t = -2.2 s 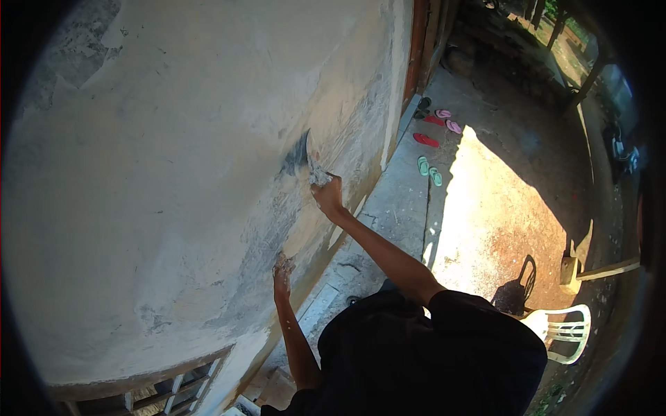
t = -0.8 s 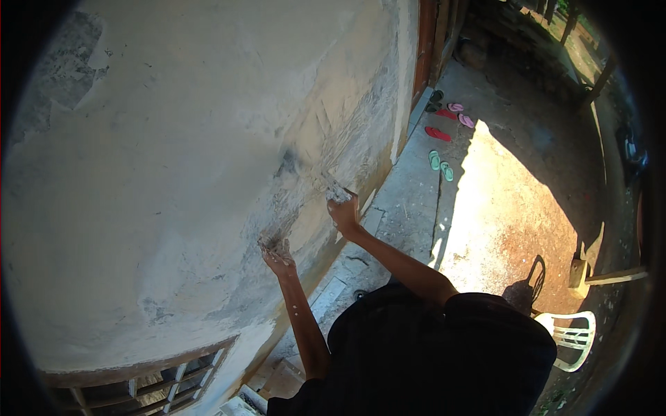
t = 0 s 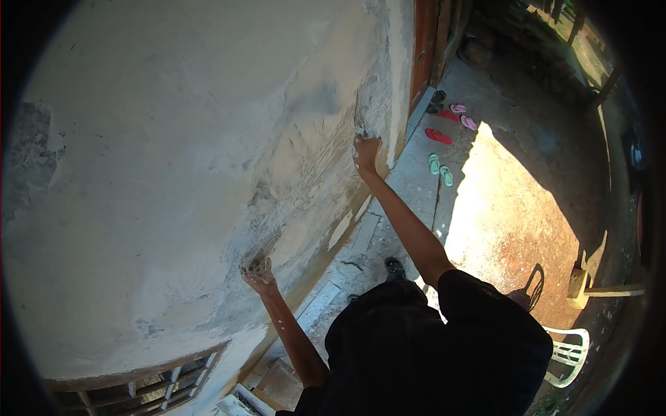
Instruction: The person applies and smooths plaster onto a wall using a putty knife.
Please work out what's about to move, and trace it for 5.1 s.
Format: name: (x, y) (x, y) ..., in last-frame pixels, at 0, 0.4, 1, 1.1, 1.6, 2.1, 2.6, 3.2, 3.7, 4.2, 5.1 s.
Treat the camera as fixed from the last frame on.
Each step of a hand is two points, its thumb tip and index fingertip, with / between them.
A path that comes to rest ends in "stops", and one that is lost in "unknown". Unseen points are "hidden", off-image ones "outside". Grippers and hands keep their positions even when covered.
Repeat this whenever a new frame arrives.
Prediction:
plaster-covered red putty knife: (360, 121) (284, 189) (315, 131) (293, 165) (304, 169) (292, 214) (284, 214) (283, 190) (332, 172) (279, 232) (314, 200)
right hand: (351, 140)/(358, 148) (292, 216)/(291, 205) (310, 162)/(317, 155) (294, 196)/(300, 185) (299, 197)/(302, 190) (284, 239)/(288, 232) (279, 242)/(286, 232) (296, 197)/(294, 188) (341, 187)/(344, 181) (292, 244)/(294, 234) (318, 213)/(327, 200)

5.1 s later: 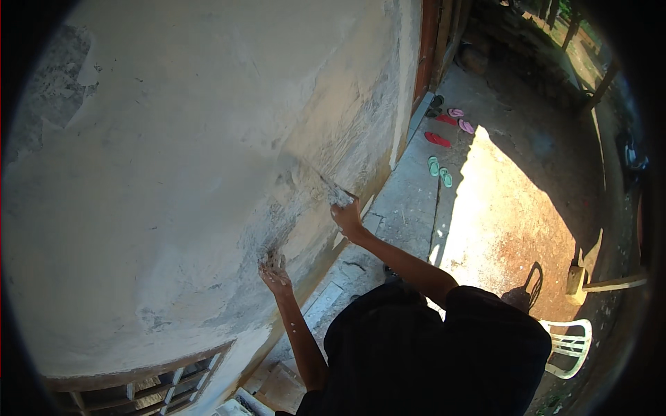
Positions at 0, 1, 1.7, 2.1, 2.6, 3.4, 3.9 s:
plaster-covered red putty knife: (333, 188) (383, 100) (347, 173) (366, 84) (376, 88) (383, 70) (350, 171)
right hand: (337, 200)/(345, 188) (379, 120)/(384, 127) (347, 183)/(349, 178) (360, 106)/(362, 111) (372, 111)/(375, 117) (379, 90)/(384, 96) (353, 180)/(352, 171)

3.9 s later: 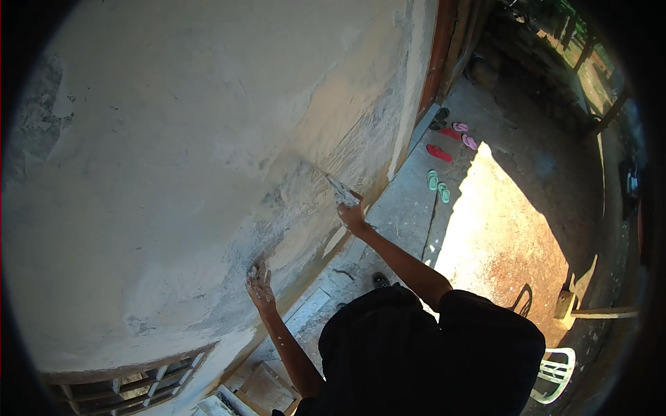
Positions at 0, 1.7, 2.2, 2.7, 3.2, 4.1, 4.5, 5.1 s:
plaster-covered red putty knife: (339, 188) (395, 88) (387, 107) (362, 93) (327, 202) (300, 198) (274, 219) (293, 202)
right hand: (342, 198)/(342, 188) (379, 109)/(384, 115) (389, 125)/(391, 129) (360, 112)/(362, 112) (330, 222)/(328, 214) (288, 227)/(294, 215) (272, 244)/(278, 235) (301, 209)/(301, 203)

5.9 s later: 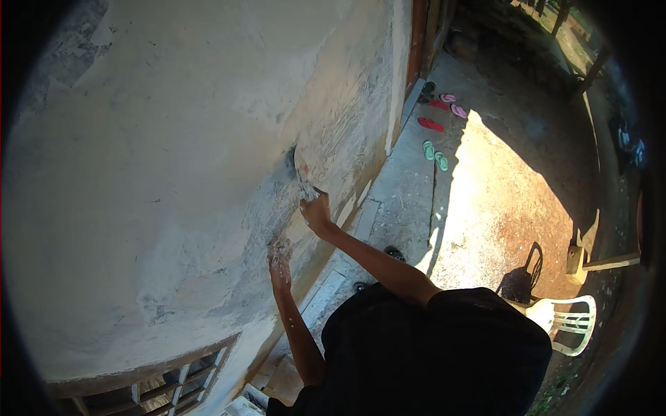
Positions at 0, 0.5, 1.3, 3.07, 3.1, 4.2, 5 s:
plaster-covered red putty knife: (304, 175) (294, 175) (344, 146) (308, 164) (307, 172) (295, 182) outside
left hand: (275, 250)/(277, 240) (274, 249)/(276, 239) (268, 237)/(266, 227) (270, 241)/(271, 237) (270, 242)/(271, 238) (275, 231)/(272, 229) (277, 232)/(273, 231)
right hand: (304, 199)/(310, 193) (296, 202)/(302, 192) (341, 169)/(344, 165) (324, 191)/(315, 174) (329, 189)/(319, 171) (310, 204)/(306, 191) (375, 21)/(377, 18)

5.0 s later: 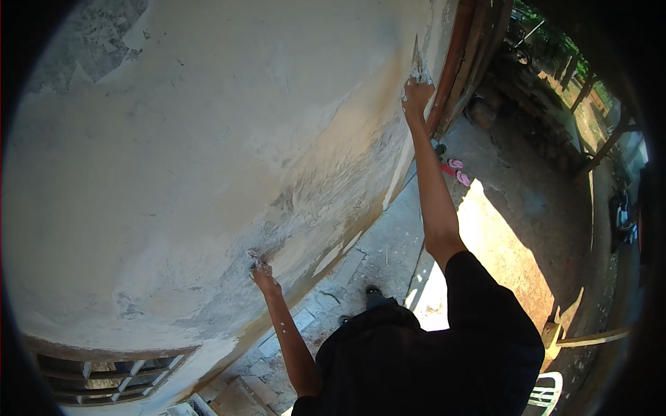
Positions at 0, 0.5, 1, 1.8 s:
plaster-covered red putty knife: (417, 63) (345, 118) (414, 62) (293, 173)
right hand: (405, 84)/(407, 81) (344, 142)/(341, 132) (412, 75)/(412, 77) (291, 207)/(293, 190)

